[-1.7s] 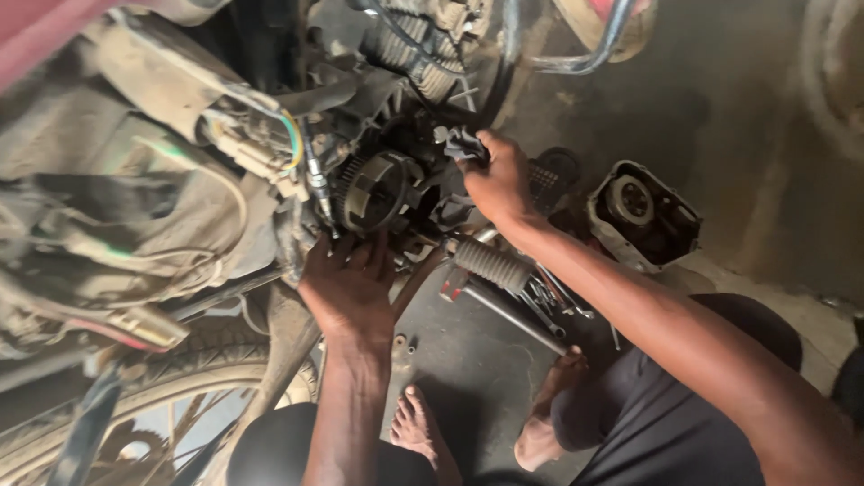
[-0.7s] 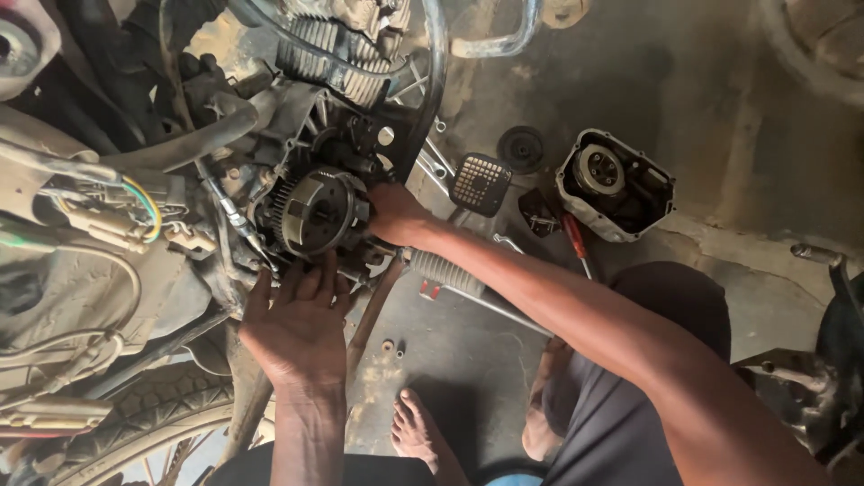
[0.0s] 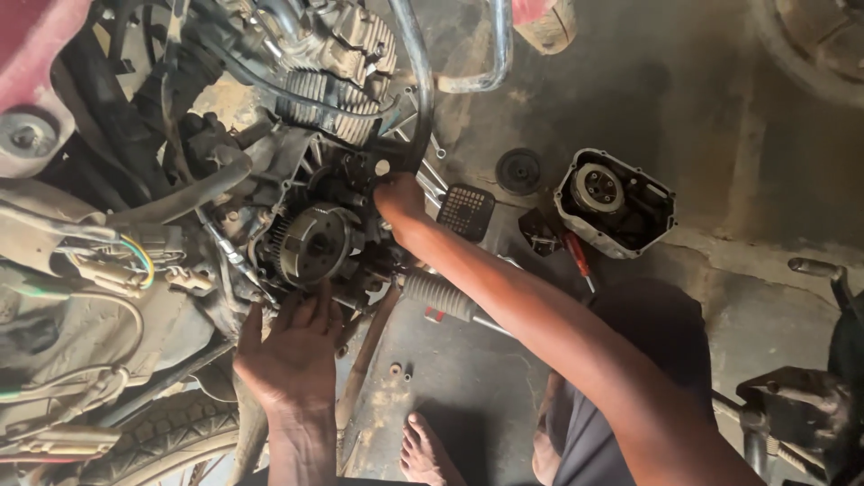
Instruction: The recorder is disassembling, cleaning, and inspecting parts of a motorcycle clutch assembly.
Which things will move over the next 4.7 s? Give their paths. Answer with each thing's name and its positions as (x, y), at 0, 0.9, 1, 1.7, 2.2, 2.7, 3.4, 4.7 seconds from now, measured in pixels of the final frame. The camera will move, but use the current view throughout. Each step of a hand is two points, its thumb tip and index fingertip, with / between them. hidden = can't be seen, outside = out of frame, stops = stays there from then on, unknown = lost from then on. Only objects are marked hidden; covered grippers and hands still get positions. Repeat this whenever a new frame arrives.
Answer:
dark grey cloth rag: (387, 185) (371, 166) (373, 163) (376, 167) (360, 163) (386, 210) (373, 201) (361, 242)
right hand: (378, 187)/(368, 182) (369, 183)/(352, 153) (384, 201)/(354, 162) (388, 194)/(367, 168) (377, 192)/(343, 168) (375, 207)/(369, 204) (372, 203)/(367, 191) (377, 251)/(380, 240)

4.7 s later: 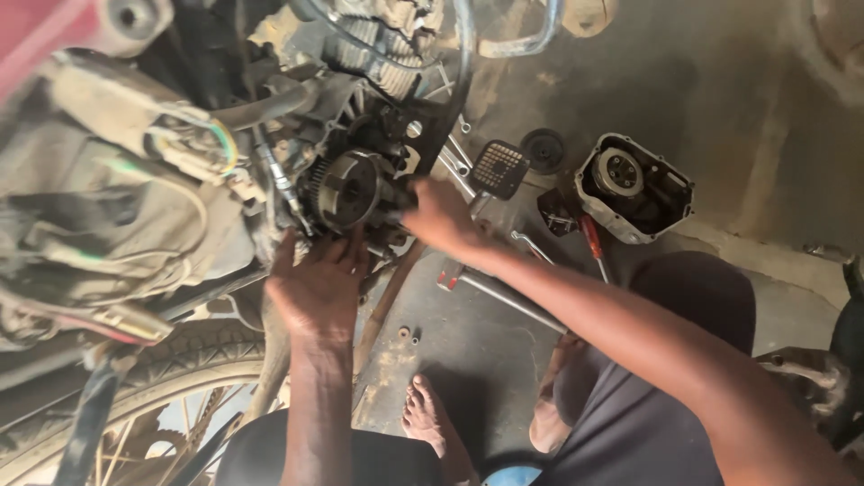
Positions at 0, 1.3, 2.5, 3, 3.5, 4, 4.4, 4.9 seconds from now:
dark grey cloth rag: (396, 201) (379, 232) (483, 222) (486, 272) (382, 311) (404, 345) (408, 350) (399, 320)
left hand: (287, 236)/(328, 220) (283, 236)/(323, 218) (435, 279)/(424, 232) (421, 364)/(434, 354) (422, 379)/(425, 364) (411, 368)/(409, 361) stops
right hand: (410, 210)/(413, 201) (386, 229)/(394, 231) (537, 175)/(525, 181) (522, 210)/(516, 220) (359, 320)/(356, 315) (324, 277)/(330, 235) (331, 292)/(325, 256) (335, 301)/(318, 260)

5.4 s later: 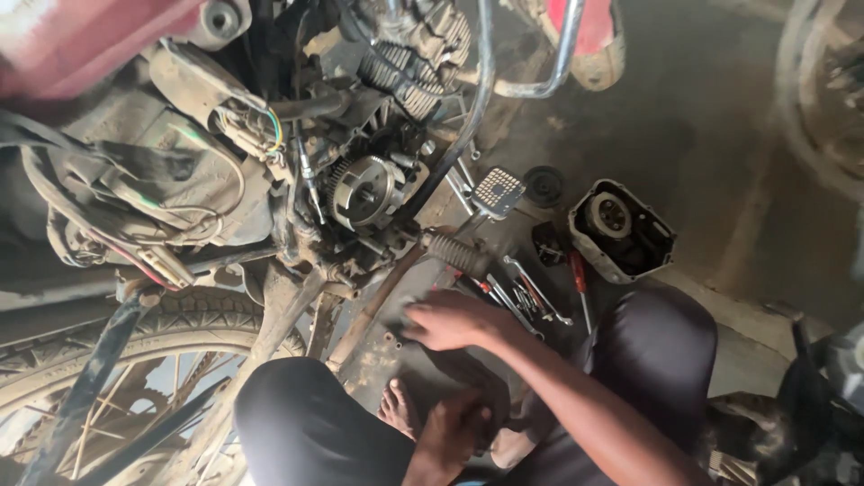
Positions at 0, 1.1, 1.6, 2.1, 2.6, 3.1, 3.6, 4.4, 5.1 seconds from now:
dark grey cloth rag: (466, 367) (477, 338) (468, 313) (491, 306) (508, 304) (482, 301) (484, 287) (427, 261) (371, 199)
left hand: (483, 412)/(482, 395) (456, 323)/(470, 317) (422, 324)/(439, 325) (477, 340)/(477, 312) (460, 321)/(474, 320) (459, 320)/(462, 306) (428, 317)/(435, 314) (404, 281)/(401, 254) (399, 271)/(357, 250)
right hand: (409, 333)/(418, 321) (484, 312)/(487, 312) (502, 314)/(498, 307) (504, 266)/(517, 280) (537, 232)/(536, 254) (500, 327)/(483, 283) (516, 259)/(506, 248) (436, 219)/(440, 195) (367, 204)/(348, 184)

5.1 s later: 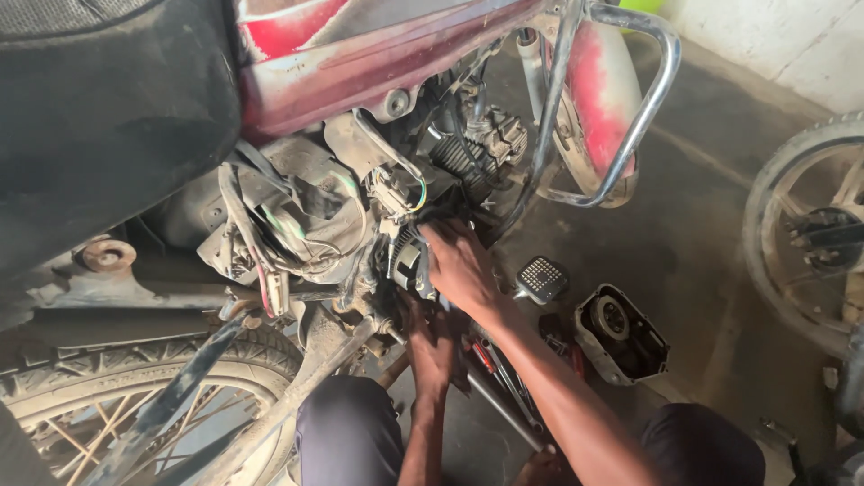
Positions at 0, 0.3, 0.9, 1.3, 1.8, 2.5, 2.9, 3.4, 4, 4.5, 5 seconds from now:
dark grey cloth rag: (439, 243) (419, 262) (423, 236) (411, 278) (427, 256) (436, 258) (434, 273) (432, 252) (422, 259) (462, 257) (433, 248)
right hand: (434, 246)/(422, 226) (429, 259)/(408, 243) (417, 259)/(414, 228) (419, 300)/(414, 291) (418, 284)/(413, 256) (429, 278)/(441, 241) (442, 273)/(435, 267) (426, 257)/(426, 246) (420, 274)/(421, 279) (469, 263)/(473, 248) (444, 284)/(440, 242)

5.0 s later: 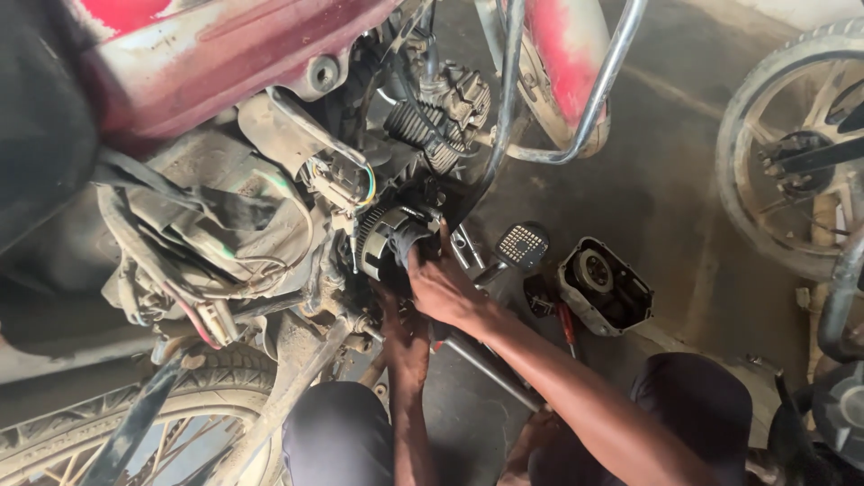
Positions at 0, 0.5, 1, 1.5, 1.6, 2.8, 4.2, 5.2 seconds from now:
dark grey cloth rag: (409, 243) (404, 267) (441, 281) (404, 250) (404, 246) (548, 399) stops
left hand: (423, 314)/(371, 280) (432, 313)/(386, 278) (429, 319)/(395, 282) (434, 318)/(391, 282) (432, 319)/(396, 281) (389, 232)/(405, 225) (416, 247)/(430, 241) (504, 243)/(510, 244)
right hand: (427, 279)/(416, 235) (399, 264)/(398, 248) (466, 264)/(450, 257) (397, 264)/(400, 246) (399, 267)/(400, 244) (582, 259)/(601, 265) (549, 304)/(554, 299) (575, 343)/(576, 340)

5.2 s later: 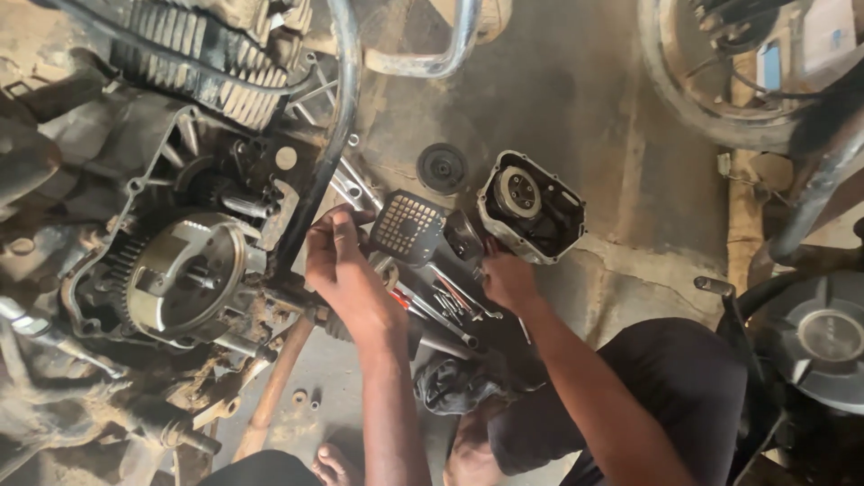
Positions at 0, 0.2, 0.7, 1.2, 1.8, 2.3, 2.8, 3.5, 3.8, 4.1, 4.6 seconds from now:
left hand: (340, 218)/(353, 216) (341, 215)/(352, 213) (337, 206)/(349, 203) (334, 204)/(346, 202) (337, 202)/(349, 200) (335, 202)/(345, 200) (336, 201)/(348, 200) stops
right hand: (488, 279)/(488, 275) (481, 283)/(485, 278) (461, 244)/(463, 228) (462, 249)/(464, 235) (463, 251)/(462, 237) (468, 248)/(469, 241) (467, 246)/(463, 236) (469, 251)/(462, 242) (471, 253)/(463, 242) (466, 248)/(463, 240) (466, 243)/(468, 239)

